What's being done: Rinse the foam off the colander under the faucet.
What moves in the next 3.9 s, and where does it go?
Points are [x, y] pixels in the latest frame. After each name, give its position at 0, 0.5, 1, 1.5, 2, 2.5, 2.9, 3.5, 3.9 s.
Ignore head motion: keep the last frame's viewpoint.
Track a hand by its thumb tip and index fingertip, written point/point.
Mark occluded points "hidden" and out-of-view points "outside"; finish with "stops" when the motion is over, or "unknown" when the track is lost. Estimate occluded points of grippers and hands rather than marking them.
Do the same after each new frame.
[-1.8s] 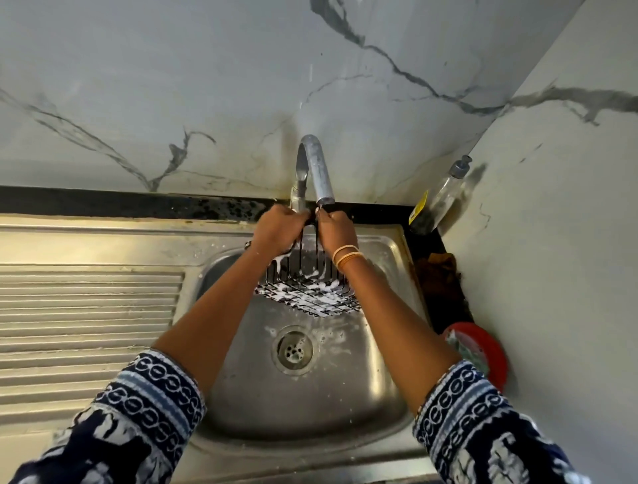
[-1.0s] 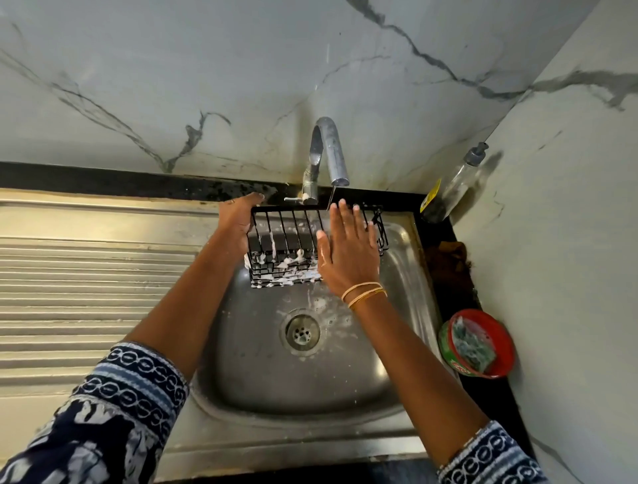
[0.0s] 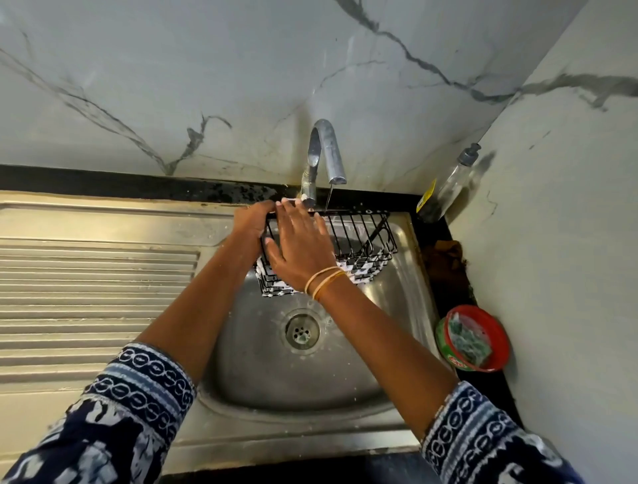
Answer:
black wire basket colander: [329, 250] [313, 259] [325, 257] [321, 265] [332, 268] [323, 266] [317, 258] stops
left hand: [279, 205]/[276, 209] [267, 204]/[267, 228] [322, 185]/[328, 211] [306, 184]/[289, 206] [326, 207]/[328, 195] [314, 237]/[305, 218] [311, 228]/[292, 224] [303, 226]/[296, 240] [301, 227]/[295, 237]
right hand: [269, 235]/[278, 205] [344, 196]/[355, 212] [341, 186]/[344, 207] [352, 205]/[360, 221] [360, 204]/[364, 213] [368, 209]/[371, 220] [360, 186]/[352, 198] [303, 230]/[324, 196] [302, 245]/[312, 206]

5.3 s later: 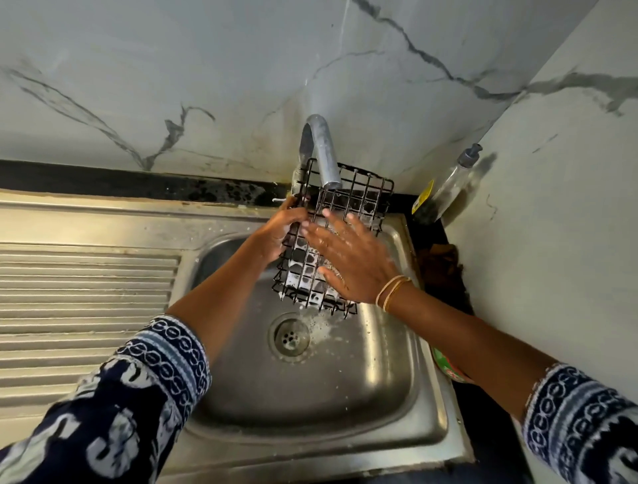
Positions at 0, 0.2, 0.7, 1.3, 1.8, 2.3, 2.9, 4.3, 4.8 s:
black wire basket colander: [331, 239] [329, 241] [313, 254] [290, 220] [295, 224] [299, 234] [302, 249] [327, 261] [323, 249]
left hand: [322, 212]/[308, 201] [323, 216]/[309, 200] [302, 256]/[288, 225] [281, 228]/[257, 225] [281, 230]/[266, 228] [281, 234]/[267, 227] [288, 243]/[276, 232] [318, 215]/[315, 217] [309, 183]/[297, 198]
right hand: [319, 266]/[311, 224] [329, 235]/[338, 190] [329, 211]/[346, 176] [300, 231]/[314, 191] [278, 249]/[296, 206] [289, 226]/[295, 183] [301, 236]/[304, 193] [342, 206]/[351, 215] [333, 215]/[349, 221]

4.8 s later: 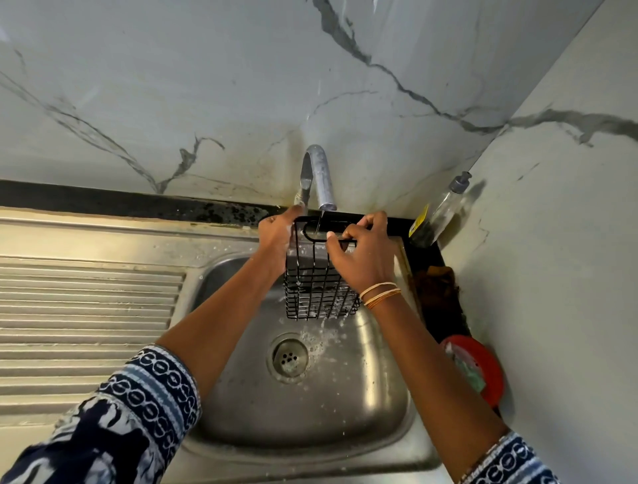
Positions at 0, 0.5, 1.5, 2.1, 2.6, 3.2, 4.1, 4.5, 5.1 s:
black wire basket colander: [321, 267] [312, 276] [341, 294] [337, 273] [326, 268] [328, 271] [334, 266] [326, 263] [296, 266]
left hand: [308, 205]/[297, 220] [287, 211]/[285, 225] [355, 225]/[341, 238] [314, 218]/[318, 232] [335, 211]/[321, 229] [340, 240]/[342, 223] [298, 219]/[287, 214] [273, 195]/[272, 217] [247, 220]/[250, 229]
right hand: [330, 235]/[345, 241] [315, 206]/[324, 227] [364, 232]/[371, 250] [378, 224]/[385, 242] [371, 216]/[377, 226] [383, 232]/[390, 240] [398, 233]/[400, 245] [383, 222]/[381, 238] [319, 234]/[328, 235]

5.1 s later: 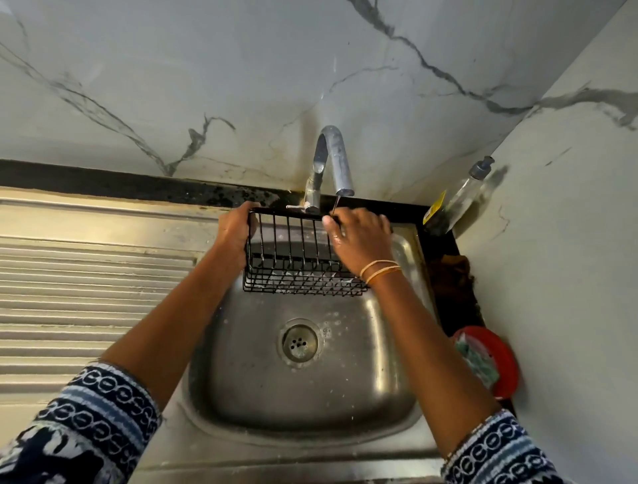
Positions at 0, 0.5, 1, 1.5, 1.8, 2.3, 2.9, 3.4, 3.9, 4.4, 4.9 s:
black wire basket colander: [307, 253] [311, 255] [319, 252] [341, 265] [330, 269] [333, 262] [319, 276] [318, 265] [314, 258] [314, 253] [318, 263]
left hand: [258, 205]/[261, 215] [259, 204]/[261, 214] [268, 203]/[270, 215] [296, 204]/[299, 216] [339, 200]/[331, 216] [305, 218]/[313, 234] [305, 260]/[300, 252] [306, 245]/[302, 254] [301, 234]/[305, 245] [296, 240]/[296, 250] [301, 247]/[298, 254]
right hand: [332, 221]/[341, 222] [344, 229]/[365, 212] [321, 238]/[341, 211] [303, 211]/[307, 217] [354, 204]/[356, 218] [389, 216]/[397, 233] [382, 221]/[384, 232] [326, 217]/[352, 198] [286, 281]/[299, 234] [310, 263]/[322, 218] [330, 231]/[350, 192]

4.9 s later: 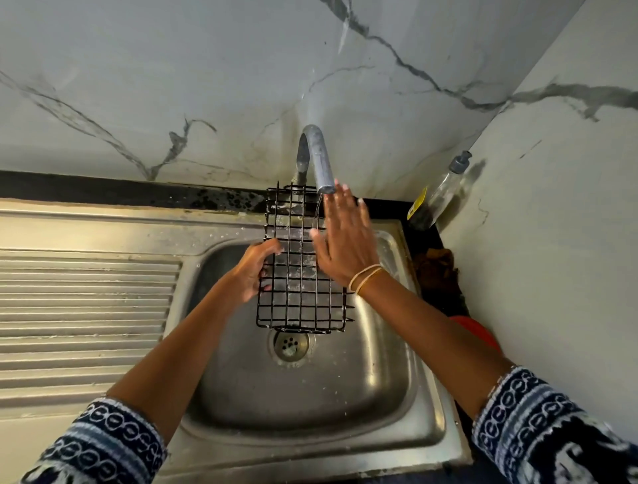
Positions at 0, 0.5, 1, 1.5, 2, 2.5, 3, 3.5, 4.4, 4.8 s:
black wire basket colander: [305, 259] [309, 272] [310, 254] [298, 239] [313, 252] [311, 251] [303, 237] [299, 236] [322, 266] [314, 285]
left hand: [287, 244]/[285, 252] [301, 256]/[291, 251] [294, 251]/[285, 249] [288, 252]/[272, 237] [297, 264]/[287, 244] [299, 266]/[285, 246] [296, 260]/[280, 242] [286, 257]/[272, 245] [338, 252]/[325, 239] [335, 217]/[331, 221]
right hand: [316, 228]/[334, 189] [296, 267]/[293, 222] [309, 261]/[312, 220] [295, 237]/[308, 195] [288, 238]/[297, 196] [302, 233]/[313, 194] [334, 239]/[364, 216] [297, 283]/[305, 246] [334, 235]/[380, 225] [334, 251]/[360, 235]

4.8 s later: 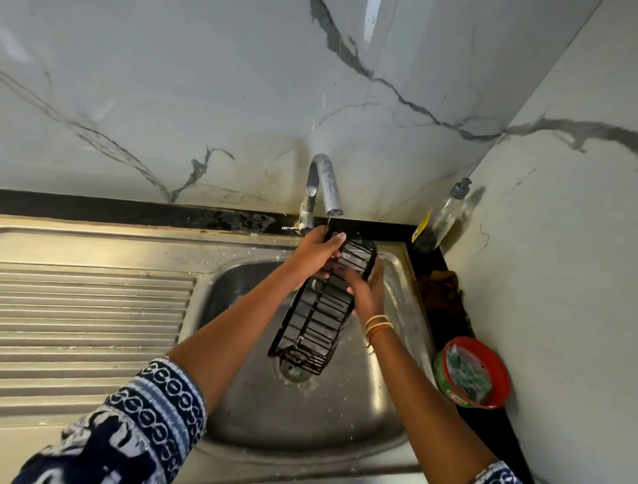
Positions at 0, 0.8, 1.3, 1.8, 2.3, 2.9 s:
black wire basket colander: [322, 302] [315, 307] [308, 280] [324, 281] [338, 275] [334, 273]
left hand: [342, 237]/[338, 241] [329, 237]/[327, 271] [339, 219]/[330, 245] [348, 223]/[337, 247] [311, 219]/[298, 244] [283, 227]/[286, 240]
right hand: [341, 270]/[366, 255] [345, 231]/[365, 211] [347, 218]/[356, 237] [365, 224]/[373, 244] [384, 231]/[398, 244] [394, 258]/[387, 271]

